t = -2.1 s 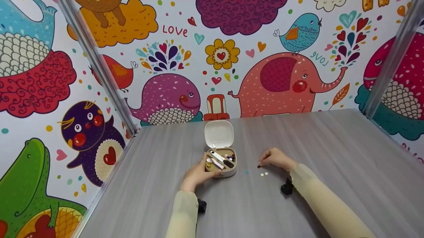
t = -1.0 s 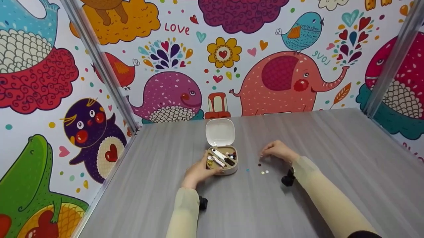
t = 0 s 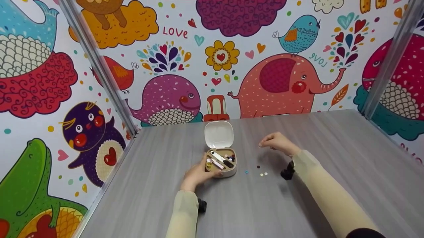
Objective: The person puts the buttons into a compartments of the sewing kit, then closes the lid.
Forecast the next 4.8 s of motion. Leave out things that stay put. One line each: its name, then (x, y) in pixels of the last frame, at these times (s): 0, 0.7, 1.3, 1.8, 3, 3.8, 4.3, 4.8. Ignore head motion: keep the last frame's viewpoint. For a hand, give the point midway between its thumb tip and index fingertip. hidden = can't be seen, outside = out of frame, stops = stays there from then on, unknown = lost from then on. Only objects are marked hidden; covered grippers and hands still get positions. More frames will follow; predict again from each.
pale pink button: (259, 145) (250, 149) (242, 151) (237, 153) (227, 155) stops
right hand: (259, 149) (250, 152) (242, 154) (236, 156) (229, 157) (229, 157) (229, 157) (241, 155)

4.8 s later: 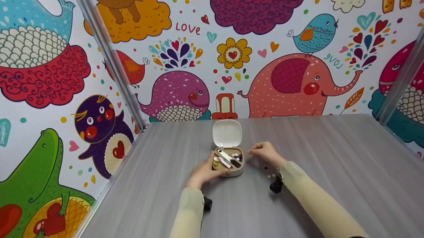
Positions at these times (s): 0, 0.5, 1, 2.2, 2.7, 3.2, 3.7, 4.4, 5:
white button: (273, 175) (273, 175) (273, 175) (273, 174) (273, 174) (273, 169) (275, 161) (271, 153) (263, 155)
right hand: (248, 155) (266, 161) (271, 175) (272, 178) (273, 177) (272, 172) (274, 163) (271, 156) (263, 158)

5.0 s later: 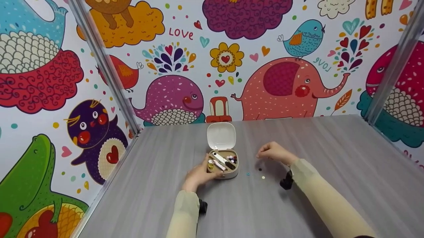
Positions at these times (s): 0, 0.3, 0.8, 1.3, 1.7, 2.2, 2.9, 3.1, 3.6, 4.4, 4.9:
white button: (257, 157) (254, 157) (248, 156) (243, 153) (239, 154) (235, 153) (233, 155) (233, 155) (232, 155) hidden hidden
right hand: (257, 160) (253, 160) (248, 159) (242, 157) (238, 156) (236, 156) (234, 157) (233, 157) (232, 157) (234, 155) (249, 158)

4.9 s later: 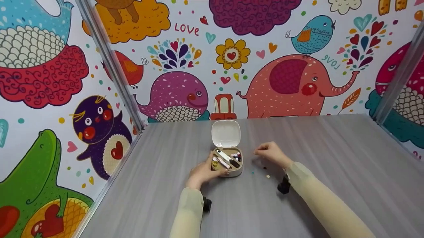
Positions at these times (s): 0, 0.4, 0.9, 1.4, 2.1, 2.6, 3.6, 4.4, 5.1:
dark brown button: (265, 168) (265, 168) (265, 168) (264, 167) (265, 167) (265, 163) (269, 149) (267, 150) (253, 148)
right hand: (254, 156) (264, 165) (264, 170) (264, 171) (266, 170) (265, 164) (268, 151) (266, 152) (252, 151)

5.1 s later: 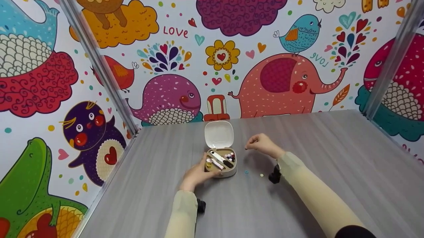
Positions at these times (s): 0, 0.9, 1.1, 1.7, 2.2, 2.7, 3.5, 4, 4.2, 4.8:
dark brown button: (246, 148) (233, 147) (229, 148) (225, 152) (224, 154) hidden hidden hidden hidden hidden
right hand: (245, 151) (233, 152) (230, 152) (225, 154) (223, 156) (225, 155) (246, 161) (259, 172) (259, 175) (260, 178)

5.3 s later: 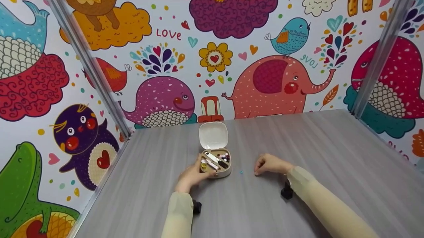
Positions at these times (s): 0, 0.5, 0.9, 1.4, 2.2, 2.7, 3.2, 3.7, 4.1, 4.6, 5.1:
cream button: (256, 174) (256, 171) (255, 165) (252, 160) (244, 159) (237, 156) (231, 153) (224, 151) (222, 153) (220, 155) hidden
right hand: (255, 176) (256, 172) (254, 168) (252, 163) (243, 162) (236, 160) (230, 156) (224, 154) (221, 154) (221, 156) (226, 153)

